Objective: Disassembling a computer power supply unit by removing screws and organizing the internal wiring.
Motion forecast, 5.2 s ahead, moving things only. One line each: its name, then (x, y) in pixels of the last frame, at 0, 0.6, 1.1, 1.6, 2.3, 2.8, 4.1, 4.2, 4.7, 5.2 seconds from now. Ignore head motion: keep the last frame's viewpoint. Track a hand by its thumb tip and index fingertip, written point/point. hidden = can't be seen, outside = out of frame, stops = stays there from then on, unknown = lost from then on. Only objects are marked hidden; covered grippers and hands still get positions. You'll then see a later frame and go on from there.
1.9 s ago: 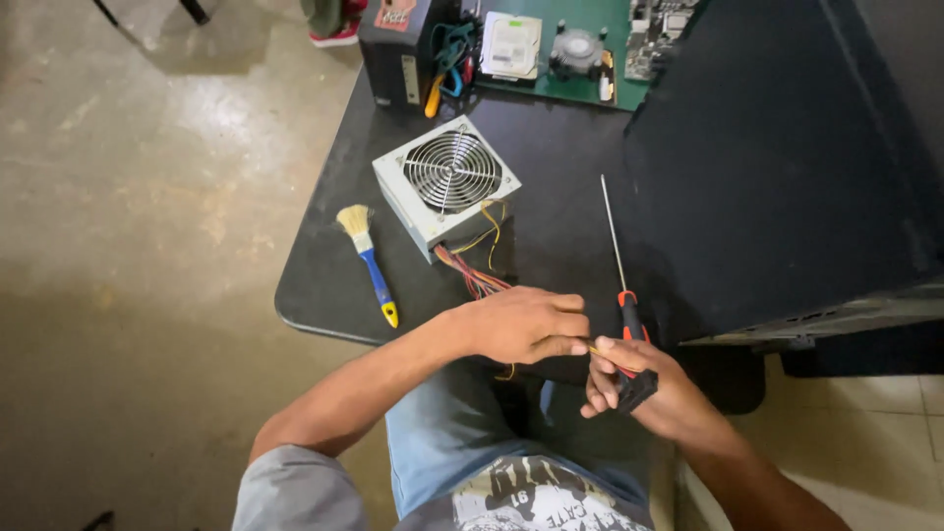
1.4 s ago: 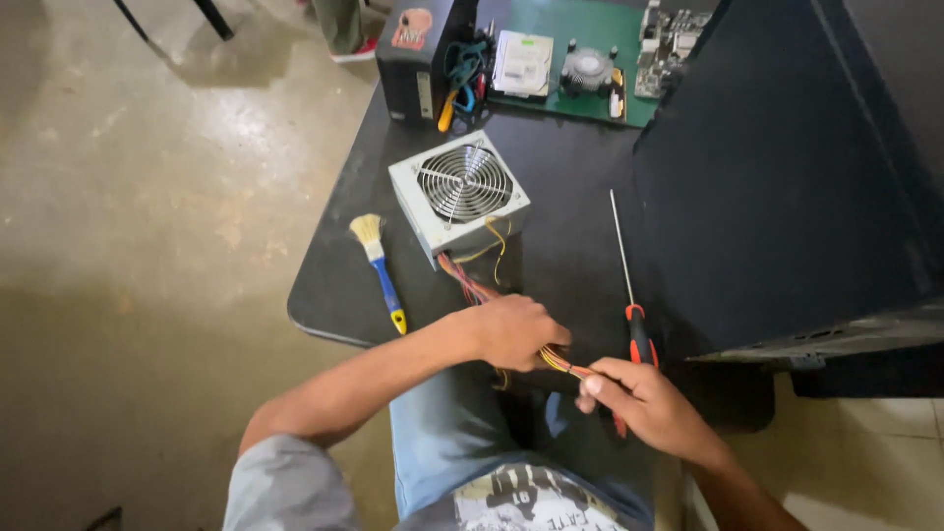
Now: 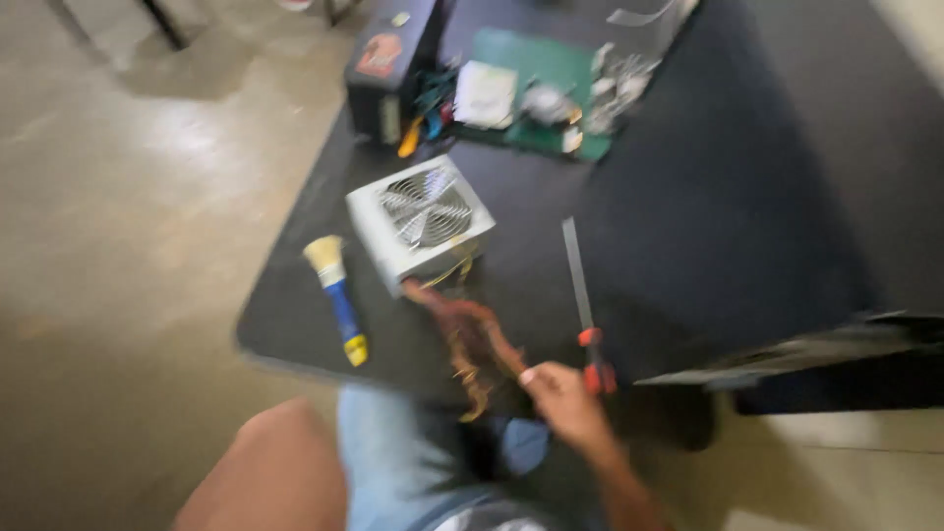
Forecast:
right hand: (530, 374)/(524, 379) (533, 373)/(530, 380) (508, 368)/(519, 340) (513, 345)/(510, 316) (508, 360)/(495, 348) (509, 366)/(501, 347) (487, 411)/(480, 392) (475, 428)/(463, 412) (504, 354)/(495, 336) (502, 373)/(494, 358)

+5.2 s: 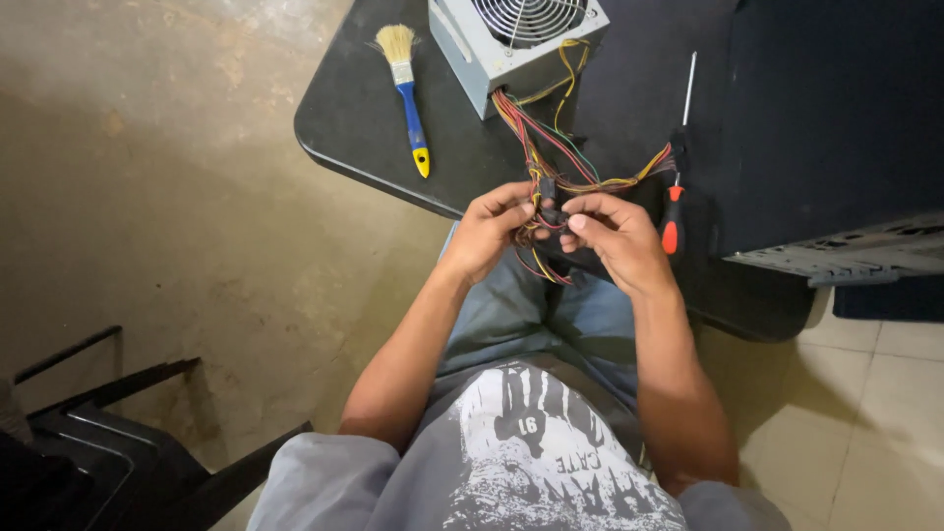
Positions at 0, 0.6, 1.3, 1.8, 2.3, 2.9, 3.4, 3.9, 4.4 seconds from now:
left hand: (537, 210)/(545, 189) (541, 208)/(548, 185) (547, 230)/(545, 197) (543, 232)/(546, 215) (543, 214)/(539, 181) (554, 217)/(545, 191) (564, 217)/(550, 185) (547, 205)/(545, 192) (546, 202)/(537, 192)
right hand: (571, 220)/(566, 204) (568, 217)/(567, 217) (567, 212)/(566, 197) (566, 214)/(564, 198) (572, 232)/(585, 201) (570, 227)/(572, 207) (585, 220)/(584, 205) (580, 214)/(577, 199) (567, 222)/(570, 205)

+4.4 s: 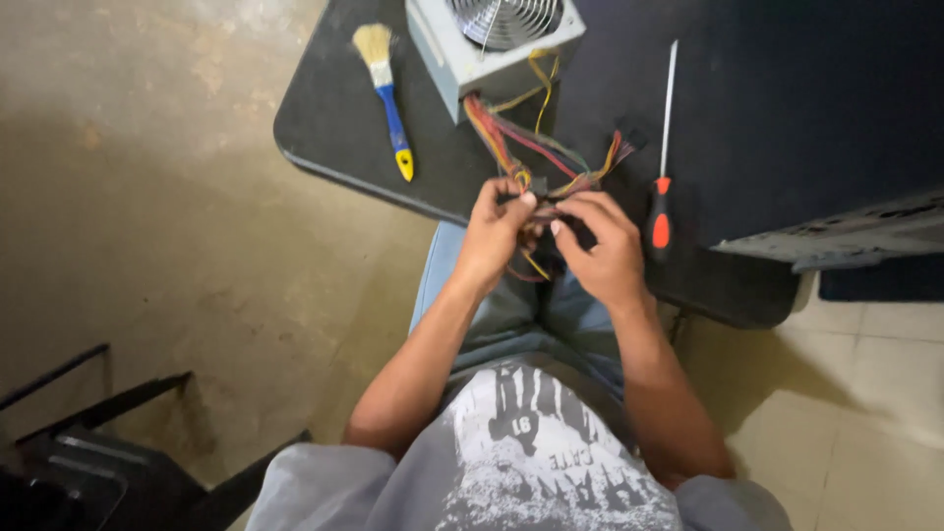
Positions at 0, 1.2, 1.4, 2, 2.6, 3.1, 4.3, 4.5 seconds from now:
left hand: (532, 201)/(523, 191) (537, 204)/(528, 197) (540, 209)/(529, 198) (535, 202)/(528, 195) (526, 189)/(522, 183) (551, 223)/(551, 197) (518, 228)/(527, 199) (512, 225)/(517, 194)
right hand: (554, 221)/(556, 204) (554, 226)/(554, 213) (558, 224)/(556, 211) (551, 216)/(550, 203) (575, 207)/(575, 194) (567, 212)/(570, 200) (554, 225)/(552, 213) (568, 218)/(567, 208)

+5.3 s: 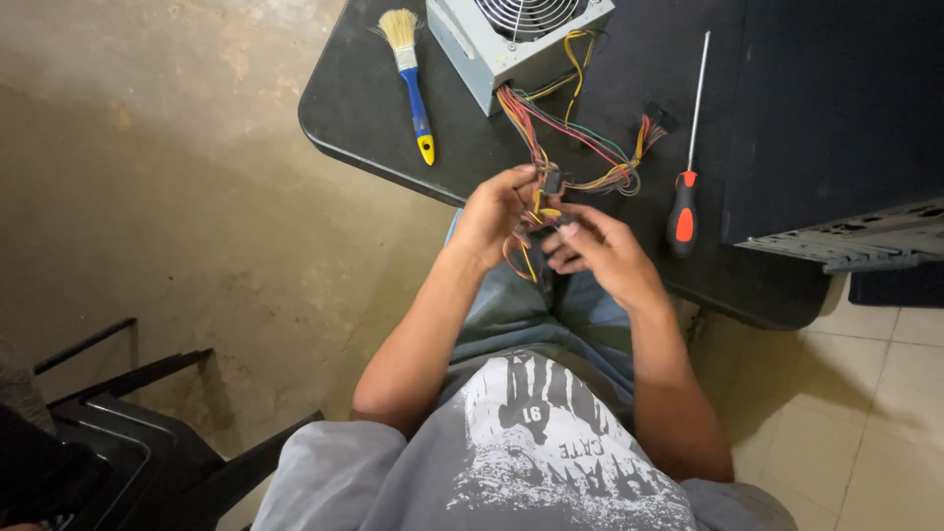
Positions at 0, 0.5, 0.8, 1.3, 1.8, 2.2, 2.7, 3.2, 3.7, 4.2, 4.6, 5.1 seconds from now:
multicolored power supply cable bundle: (549, 173) (541, 150) (540, 165) (518, 173) (517, 166) (528, 167) (539, 168) (526, 184) (521, 183) (539, 172) (539, 175) (529, 193)
left hand: (539, 172)/(551, 173) (534, 202)/(534, 172) (531, 201)/(525, 175) (498, 158)/(511, 182) (491, 160)/(516, 180) (498, 199)/(500, 215) (478, 181)/(468, 188) (492, 206)/(502, 200) (469, 207)/(488, 211) (484, 195)/(499, 196) (497, 214)/(503, 204) (509, 225)/(506, 201)
right hand: (566, 225)/(554, 208) (602, 161)/(582, 149) (578, 170)/(563, 162) (543, 123)/(533, 86) (522, 178)/(518, 167) (533, 164)/(538, 176) (551, 174)/(553, 184) (534, 169)/(527, 151) (474, 72)/(474, 70) (505, 254)/(510, 229) (588, 273)/(572, 253) (450, 170)/(445, 177)

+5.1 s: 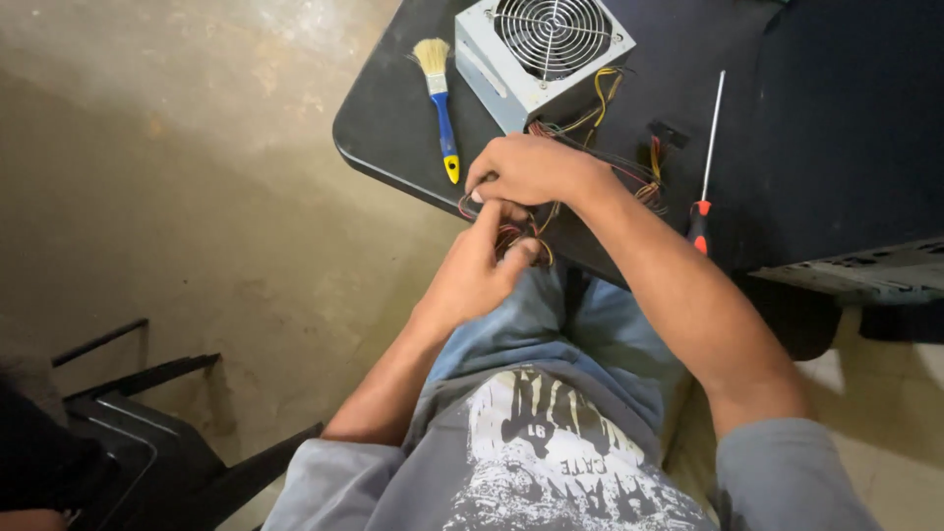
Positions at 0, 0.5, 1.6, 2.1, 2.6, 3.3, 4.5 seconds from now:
multicolored power supply cable bundle: (552, 214) (563, 193) (562, 196) (549, 203) (555, 213) (560, 196) (551, 203)
left hand: (531, 243)/(530, 221) (528, 213)/(531, 233) (533, 204)/(534, 218) (535, 214)/(529, 220) (545, 248)/(525, 236) (515, 202)/(522, 221) (518, 250)/(508, 261)
right hand: (476, 190)/(470, 195) (628, 166)/(618, 148) (511, 285)/(519, 261) (568, 383)/(568, 387) (494, 172)/(488, 178) (563, 261)/(559, 204) (586, 141)/(573, 124)

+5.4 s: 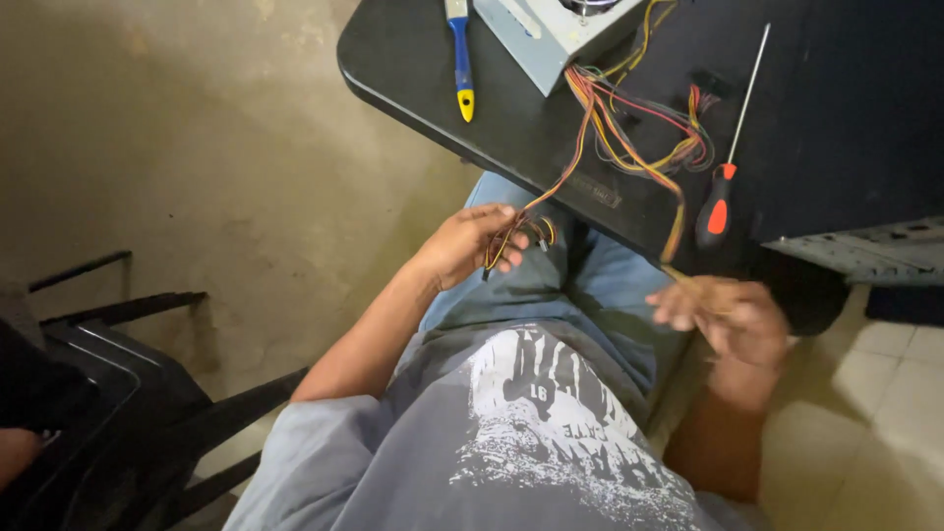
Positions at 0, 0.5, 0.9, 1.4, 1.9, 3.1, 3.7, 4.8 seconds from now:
multicolored power supply cable bundle: (605, 155) (613, 163) (610, 149) (607, 153) (583, 160) (578, 170) (578, 159) (586, 147)
left hand: (513, 210)/(524, 225) (544, 214)/(557, 216) (535, 213)/(537, 199) (571, 184)/(571, 183) (601, 178)/(583, 195) (564, 171)/(561, 189) (575, 173)/(569, 193) (576, 181)/(555, 195)
right hand: (727, 314)/(701, 330) (671, 240)/(681, 224) (621, 192)/(617, 187) (640, 194)/(636, 179) (618, 198)/(622, 176) (651, 168)/(653, 163) (618, 177)/(654, 145) (648, 87)/(638, 86)

